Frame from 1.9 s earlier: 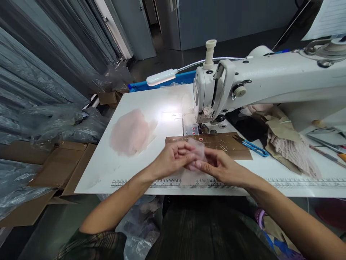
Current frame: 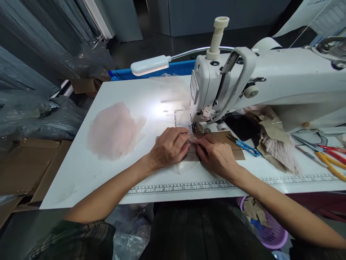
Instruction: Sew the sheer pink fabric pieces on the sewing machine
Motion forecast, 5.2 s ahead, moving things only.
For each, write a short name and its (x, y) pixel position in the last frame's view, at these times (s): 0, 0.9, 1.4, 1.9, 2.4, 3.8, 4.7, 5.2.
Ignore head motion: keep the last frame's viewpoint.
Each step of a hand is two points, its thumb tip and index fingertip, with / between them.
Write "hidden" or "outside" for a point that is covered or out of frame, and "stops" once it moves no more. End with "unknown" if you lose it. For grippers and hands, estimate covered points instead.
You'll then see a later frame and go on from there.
sheer pink fabric piece: (187, 150) (185, 147) (183, 154) (183, 156) (182, 156) (187, 151) (191, 143) (191, 144)
left hand: (189, 145)/(190, 137) (180, 158)/(184, 153) (176, 215)/(174, 221) (174, 208)/(178, 206) (163, 251)/(161, 252) (150, 174)/(152, 158) (188, 152)/(192, 153) (187, 153)/(188, 154)
right hand: (198, 147)/(195, 144) (200, 144)/(191, 137) (185, 171)/(175, 165) (187, 175)/(177, 169) (186, 179)/(178, 172) (209, 146)/(198, 144) (201, 141)/(191, 136) (200, 143)/(190, 138)

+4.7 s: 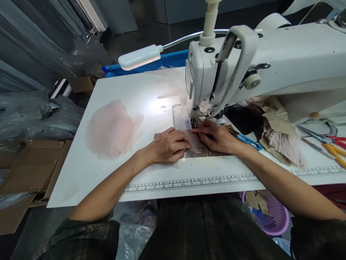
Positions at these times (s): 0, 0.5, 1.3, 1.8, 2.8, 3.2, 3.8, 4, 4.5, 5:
left hand: (187, 149)/(191, 150) (186, 150)/(187, 151) (188, 150)/(189, 150) (188, 151)/(189, 149) (187, 141)/(190, 132) (189, 141)/(190, 129) (189, 138)/(191, 127) stops
right hand: (200, 137)/(190, 131) (200, 139)/(189, 134) (202, 141)/(190, 137) (203, 148)/(191, 143) (202, 148)/(192, 145) (201, 145)/(193, 142) (201, 143)/(192, 138) stops

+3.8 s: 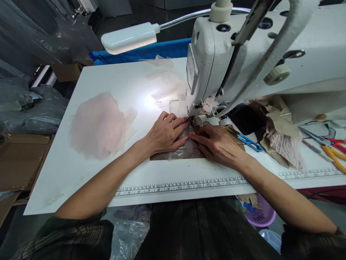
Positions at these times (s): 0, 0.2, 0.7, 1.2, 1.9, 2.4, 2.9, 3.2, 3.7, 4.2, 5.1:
sheer pink fabric piece: (187, 140) (187, 140) (187, 141) (187, 139) (186, 134) (185, 130) (185, 129) (186, 127) (185, 126) (185, 127) (182, 122)
left hand: (187, 138)/(189, 126) (187, 138)/(190, 126) (188, 138)/(190, 126) (189, 138)/(191, 126) (189, 140)/(190, 130) (189, 135)/(187, 125) (189, 138)/(189, 137) (191, 134)/(191, 135) (191, 139)/(192, 140) (191, 145)/(191, 143) (189, 144)/(192, 135)
right hand: (199, 143)/(190, 138) (199, 143)/(189, 138) (198, 143)/(189, 137) (198, 143)/(190, 138) (199, 140)/(189, 132) (206, 134)/(198, 126) (204, 128)/(201, 130) (207, 128)/(200, 128) (201, 135)/(192, 127) (202, 138)/(191, 132) (201, 139)/(192, 132)

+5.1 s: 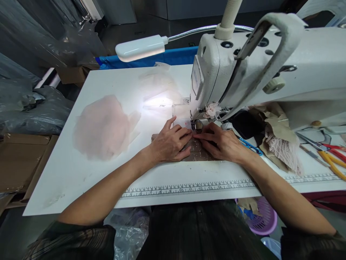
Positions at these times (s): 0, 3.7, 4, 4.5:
sheer pink fabric piece: hidden (144, 152) (187, 168) (191, 170)
left hand: (191, 147)/(194, 138) (150, 143)/(146, 154) (183, 152)/(183, 149) (187, 156)/(188, 158)

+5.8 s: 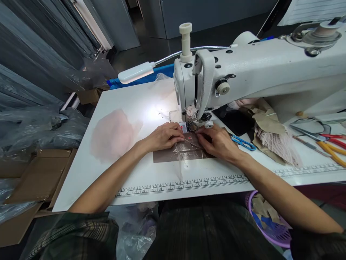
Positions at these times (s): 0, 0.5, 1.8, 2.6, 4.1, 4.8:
sheer pink fabric piece: (185, 150) (185, 163) (186, 143) (187, 144) (183, 147) (183, 147)
left hand: (184, 140)/(184, 141) (176, 141)/(173, 144) (183, 152)/(186, 152) (187, 157)/(188, 155) (185, 157)/(185, 140) (183, 154)/(185, 141)
right hand: (199, 136)/(196, 136) (185, 150)/(188, 157) (200, 136)/(191, 135) (198, 144)/(188, 137) (199, 152)/(188, 150) (199, 151)/(188, 149)

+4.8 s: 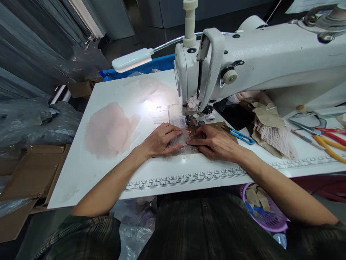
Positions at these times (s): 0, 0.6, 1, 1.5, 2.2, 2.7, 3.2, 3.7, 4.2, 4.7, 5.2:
sheer pink fabric piece: (182, 141) (183, 138) (182, 137) (182, 137) (182, 136) (182, 136) (182, 134) (181, 134) (181, 135) (182, 133) (181, 130)
left hand: (183, 148)/(184, 135) (185, 140)/(186, 127) (184, 137)/(186, 125) (181, 139)/(187, 125) (181, 139)/(186, 124) (182, 139)/(186, 124) (178, 143)/(182, 139) (181, 147)/(181, 148) (182, 151)/(185, 148) (179, 152)/(185, 148) (181, 152)/(186, 143)
right hand: (198, 146)/(187, 143) (197, 141)/(187, 137) (196, 140)/(187, 134) (196, 140)/(187, 134) (196, 139)/(187, 134) (196, 138)/(187, 133) (196, 139)/(187, 133) (196, 138)/(188, 133) (196, 139)/(188, 133) (196, 139)/(188, 132) (194, 136)/(188, 128)

